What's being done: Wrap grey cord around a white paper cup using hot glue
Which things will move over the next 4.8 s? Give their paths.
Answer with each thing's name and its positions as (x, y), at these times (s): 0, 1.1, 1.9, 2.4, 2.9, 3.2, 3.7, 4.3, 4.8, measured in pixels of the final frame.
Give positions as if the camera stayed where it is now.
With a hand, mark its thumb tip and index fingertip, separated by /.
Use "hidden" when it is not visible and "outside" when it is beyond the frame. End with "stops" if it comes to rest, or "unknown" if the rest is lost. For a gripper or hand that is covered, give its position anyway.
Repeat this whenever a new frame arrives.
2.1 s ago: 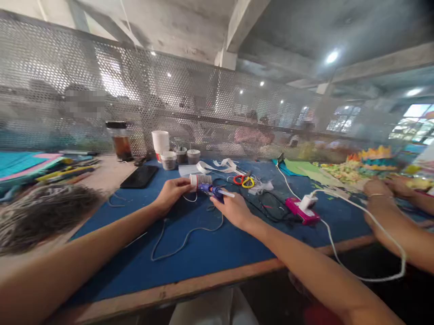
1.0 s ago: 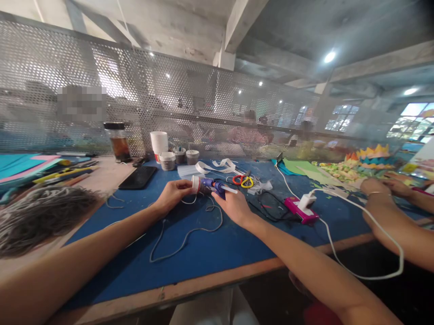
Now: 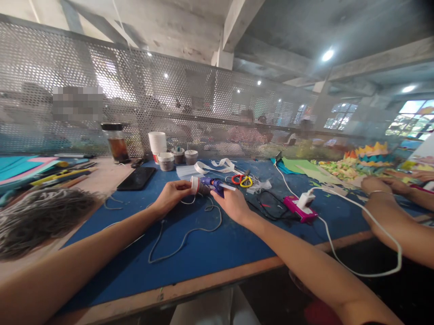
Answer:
white paper cup wrapped in grey cord: (199, 185) (199, 186) (199, 186) (198, 185) (196, 183) (193, 179) (180, 175) (171, 167) (184, 168)
blue hot glue gun: (215, 185) (216, 186) (215, 187) (214, 188) (217, 186) (224, 180) (223, 191) (221, 198) (215, 205)
left hand: (197, 190)/(199, 188) (197, 190)/(198, 188) (197, 190)/(198, 188) (196, 190)/(197, 187) (193, 187)/(195, 185) (189, 183)/(189, 180) (177, 179)/(175, 176) (164, 172)/(162, 170) (176, 173)/(176, 171)
right hand: (213, 192)/(216, 186) (213, 193)/(217, 191) (213, 193)/(217, 191) (213, 196)/(217, 193) (214, 193)/(215, 189) (224, 188)/(225, 181) (223, 198)/(221, 186) (226, 205)/(221, 196) (222, 193)/(215, 187)

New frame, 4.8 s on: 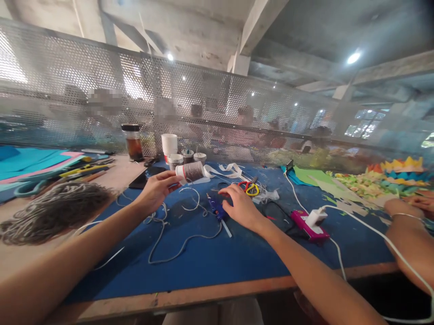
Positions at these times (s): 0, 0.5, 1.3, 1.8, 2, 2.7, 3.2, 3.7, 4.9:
white paper cup wrapped in grey cord: (190, 172) (191, 174) (199, 188) (202, 190) (202, 190) (204, 193) (206, 195) (207, 196) (201, 188)
left hand: (182, 178)/(182, 175) (185, 180)/(185, 177) (195, 192)/(196, 191) (196, 196)/(197, 194) (196, 197)/(197, 194) (198, 199)/(198, 198) (199, 201)/(200, 200) (200, 201)/(200, 202) (191, 188)/(193, 188)
right hand: (226, 201)/(219, 194) (193, 199)/(192, 194) (205, 181)/(203, 182) (207, 180)/(206, 181) (208, 180)/(207, 182) (209, 181)/(208, 183) (209, 182)/(209, 185) (208, 183)/(210, 186) (201, 196)/(203, 179)

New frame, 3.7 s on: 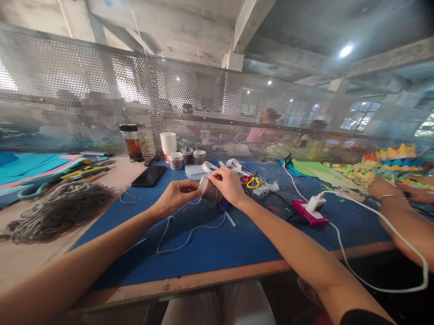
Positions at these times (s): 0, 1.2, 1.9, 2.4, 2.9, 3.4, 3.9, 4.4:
white paper cup wrapped in grey cord: (209, 189) (203, 180) (195, 172) (191, 173) (192, 174) stops
blue hot glue gun: (223, 206) (223, 206) (223, 206) (221, 201) (223, 201) (223, 190) (231, 176) (232, 172)
left hand: (203, 193)/(203, 193) (193, 180)/(195, 181) (186, 175)/(187, 175) (183, 176)/(185, 177) (184, 177)/(186, 178) (183, 176)/(185, 178) (185, 177)/(186, 178) (187, 178)/(188, 179)
right hand: (210, 176)/(211, 179) (204, 188)/(205, 171) (208, 186)/(206, 178) (231, 200)/(228, 198) (233, 200)/(228, 196) (234, 193)/(230, 188) (234, 183)/(235, 173) (228, 178)/(224, 178)

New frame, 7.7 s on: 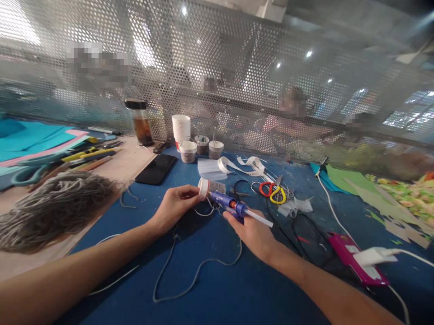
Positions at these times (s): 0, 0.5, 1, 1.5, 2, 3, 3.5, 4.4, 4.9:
blue hot glue gun: (231, 205) (229, 208) (227, 212) (225, 215) (226, 213) (227, 211) (230, 207) (232, 204) (233, 199)
right hand: (227, 214)/(233, 213) (227, 215)/(232, 215) (229, 218)/(234, 220) (230, 220)/(235, 221) (230, 218)/(236, 220) (230, 217)/(237, 219) (233, 214)/(238, 215) (232, 211)/(239, 214) (232, 207)/(237, 205)

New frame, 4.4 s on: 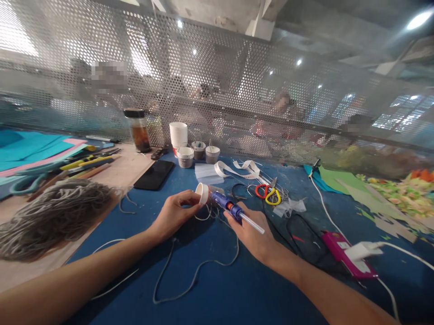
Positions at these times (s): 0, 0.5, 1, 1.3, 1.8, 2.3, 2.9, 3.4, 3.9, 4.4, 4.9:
white paper cup wrapped in grey cord: (207, 194) (208, 195) (208, 195) (208, 194) (209, 195) (210, 194) (206, 194) (199, 191) (207, 190) (230, 193) (229, 204)
blue hot glue gun: (229, 206) (229, 201) (230, 206) (230, 204) (229, 209) (225, 216) (238, 209) (250, 229) (257, 252) (264, 279) (264, 279)
left hand: (204, 203)/(206, 202) (204, 205)/(207, 204) (204, 204)/(207, 204) (205, 205)/(206, 205) (206, 204)/(207, 203) (204, 204)/(205, 201) (203, 201)/(204, 197) (197, 199)/(195, 192) (203, 198)/(200, 190) (222, 204)/(220, 195) (224, 214)/(222, 205)
right hand: (229, 213)/(235, 215) (229, 209)/(234, 207) (229, 212)/(235, 211) (228, 210)/(233, 207) (229, 215)/(236, 217) (227, 222)/(234, 223) (232, 213)/(233, 211) (253, 230)/(250, 214) (261, 241)/(254, 228) (245, 212)/(249, 197) (239, 213)/(239, 209)

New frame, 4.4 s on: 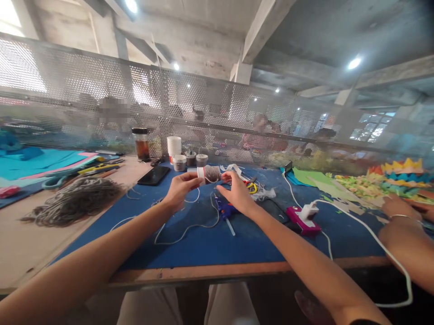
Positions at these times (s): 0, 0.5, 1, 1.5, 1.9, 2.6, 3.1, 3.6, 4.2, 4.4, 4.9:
white paper cup wrapped in grey cord: (209, 174) (209, 183) (212, 186) (214, 189) (215, 190) (216, 192) (216, 193) (216, 193) (217, 194) (217, 193) (214, 188)
left hand: (203, 180)/(203, 177) (205, 187)/(205, 184) (206, 192)/(208, 189) (208, 195)/(209, 193) (209, 196)/(210, 193) (210, 197)/(211, 195) (210, 197)/(211, 195) (210, 198)/(212, 197) (211, 199)/(212, 197) (210, 197)/(211, 195) (204, 188)/(209, 186)
right hand: (221, 187)/(223, 177) (216, 188)/(216, 186) (216, 185)/(217, 185) (218, 183)/(217, 183) (219, 181)/(219, 183) (220, 181)/(220, 183) (220, 182)/(220, 184) (220, 183)/(220, 185) (220, 183)/(220, 185) (223, 179)/(220, 183) (215, 188)/(217, 179)

